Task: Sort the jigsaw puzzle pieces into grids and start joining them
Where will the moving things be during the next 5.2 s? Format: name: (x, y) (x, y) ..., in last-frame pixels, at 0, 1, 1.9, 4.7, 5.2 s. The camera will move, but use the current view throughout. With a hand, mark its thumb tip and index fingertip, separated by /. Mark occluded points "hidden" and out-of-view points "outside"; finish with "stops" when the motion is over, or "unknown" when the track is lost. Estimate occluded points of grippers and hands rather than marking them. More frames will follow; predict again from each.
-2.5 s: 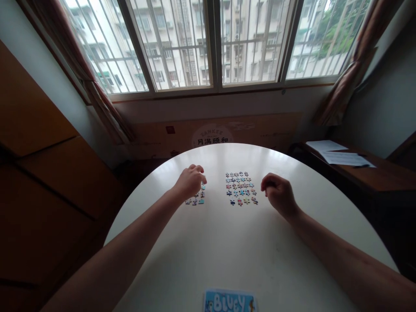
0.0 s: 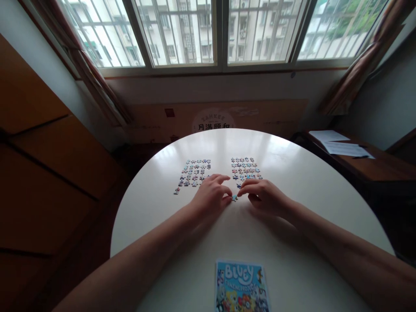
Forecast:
left hand: (230, 197)/(232, 198) (233, 195)/(234, 194) (204, 169)/(204, 170) (177, 163)/(178, 165) (178, 157)/(180, 158)
right hand: (253, 195)/(237, 199) (248, 194)/(238, 198) (257, 185)/(248, 192) unknown

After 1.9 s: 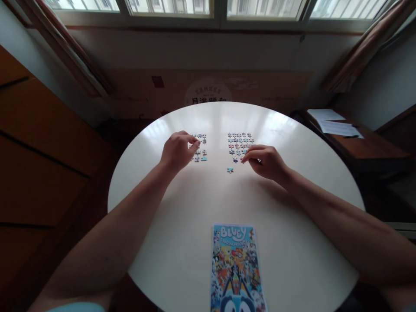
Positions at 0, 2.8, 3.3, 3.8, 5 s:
left hand: (198, 142)/(197, 144) (168, 137)/(169, 138) (169, 129)/(171, 131) (174, 123)/(173, 126) (164, 130)/(157, 142)

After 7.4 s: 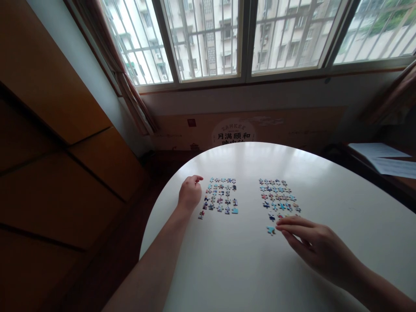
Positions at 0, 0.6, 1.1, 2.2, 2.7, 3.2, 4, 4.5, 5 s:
blue and white jigsaw piece: (223, 180) (223, 180) (223, 180) (223, 180) (223, 180) (223, 180) (223, 180) (224, 178) (234, 171)
left hand: (195, 183)/(203, 181) (197, 186)/(205, 182) (203, 183)/(209, 178) (200, 179)/(201, 175) (218, 174)/(218, 171) (221, 173)/(220, 171) (222, 180)/(222, 177) (221, 180)/(222, 177) (235, 178)/(231, 174)
right hand: (287, 232)/(276, 232) (289, 233)/(278, 232) (295, 228)/(285, 228) (296, 214)/(287, 216) (294, 214)/(285, 217) (290, 217)/(282, 220) (285, 217)/(278, 221) stops

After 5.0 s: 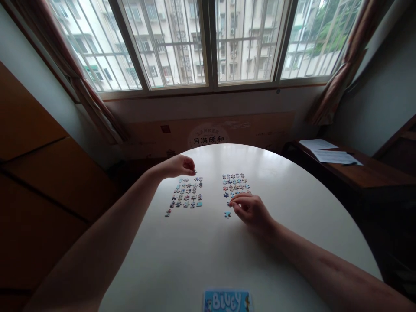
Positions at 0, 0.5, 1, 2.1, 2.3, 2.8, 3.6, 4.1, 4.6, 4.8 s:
blue and white jigsaw piece: (195, 172) (223, 213) (223, 216) stops
blue and white jigsaw piece: (180, 181) (180, 181) (180, 181) (180, 181) (180, 181) (180, 181) (180, 181) (174, 187) stops
left hand: (197, 178)/(194, 175) (221, 213)/(223, 215) (220, 215)/(223, 216) (217, 218)/(221, 217) (217, 219)/(221, 218) (211, 208)/(213, 207) (168, 186)/(176, 183) (176, 187)/(175, 189) stops
right hand: (235, 205)/(231, 210) (235, 215)/(230, 218) (234, 217)/(231, 221) (235, 212)/(233, 217) (235, 215)/(232, 220) (234, 217)/(232, 223) (234, 217)/(233, 224) (234, 217)/(232, 224) (235, 217)/(233, 223) (236, 216)/(233, 221)

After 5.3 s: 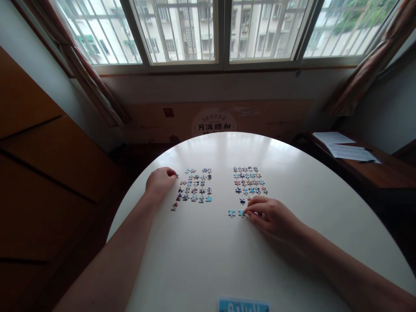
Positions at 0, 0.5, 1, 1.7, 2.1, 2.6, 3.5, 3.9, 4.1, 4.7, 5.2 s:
blue and white jigsaw piece: (177, 176) (234, 204) (244, 213) (244, 212) (244, 212) (244, 212) (240, 211) stops
left hand: (174, 178)/(175, 176) (228, 204)/(233, 204) (238, 212)/(245, 212) (240, 210)/(244, 212) (240, 210)/(243, 211) (242, 210)/(242, 213) (228, 211)/(230, 209) (229, 213)/(231, 214) (228, 213)/(231, 214) (231, 211)/(233, 212) (230, 211)/(234, 212)
right hand: (250, 214)/(246, 217) (250, 218)/(243, 220) (257, 218)/(252, 222) (257, 217)/(250, 221) (257, 218)/(251, 222) (257, 217)/(251, 222) (253, 214)/(246, 216) (246, 216)/(239, 215) (246, 216)/(240, 217) (246, 216)/(239, 216) (246, 216)/(236, 213)

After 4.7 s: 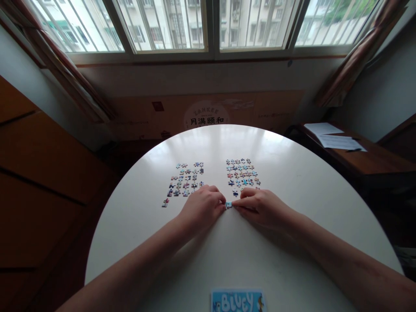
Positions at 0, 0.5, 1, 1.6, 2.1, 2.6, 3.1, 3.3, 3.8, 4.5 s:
left hand: (223, 204)/(226, 206) (222, 204)/(227, 205) (225, 204)/(228, 207) (225, 204)/(229, 206) (213, 199)/(224, 201) (218, 204)/(231, 208) (220, 203)/(231, 207) (220, 204)/(231, 208) (212, 195)/(223, 198) (151, 165)/(164, 162)
right hand: (239, 209)/(232, 209) (239, 208)/(229, 206) (239, 208)/(230, 206) (247, 206)/(242, 211) (245, 206)/(237, 208) (245, 208)/(238, 210) (245, 208)/(240, 210) (245, 207)/(239, 209) (244, 207)/(239, 210) (246, 203)/(239, 206)

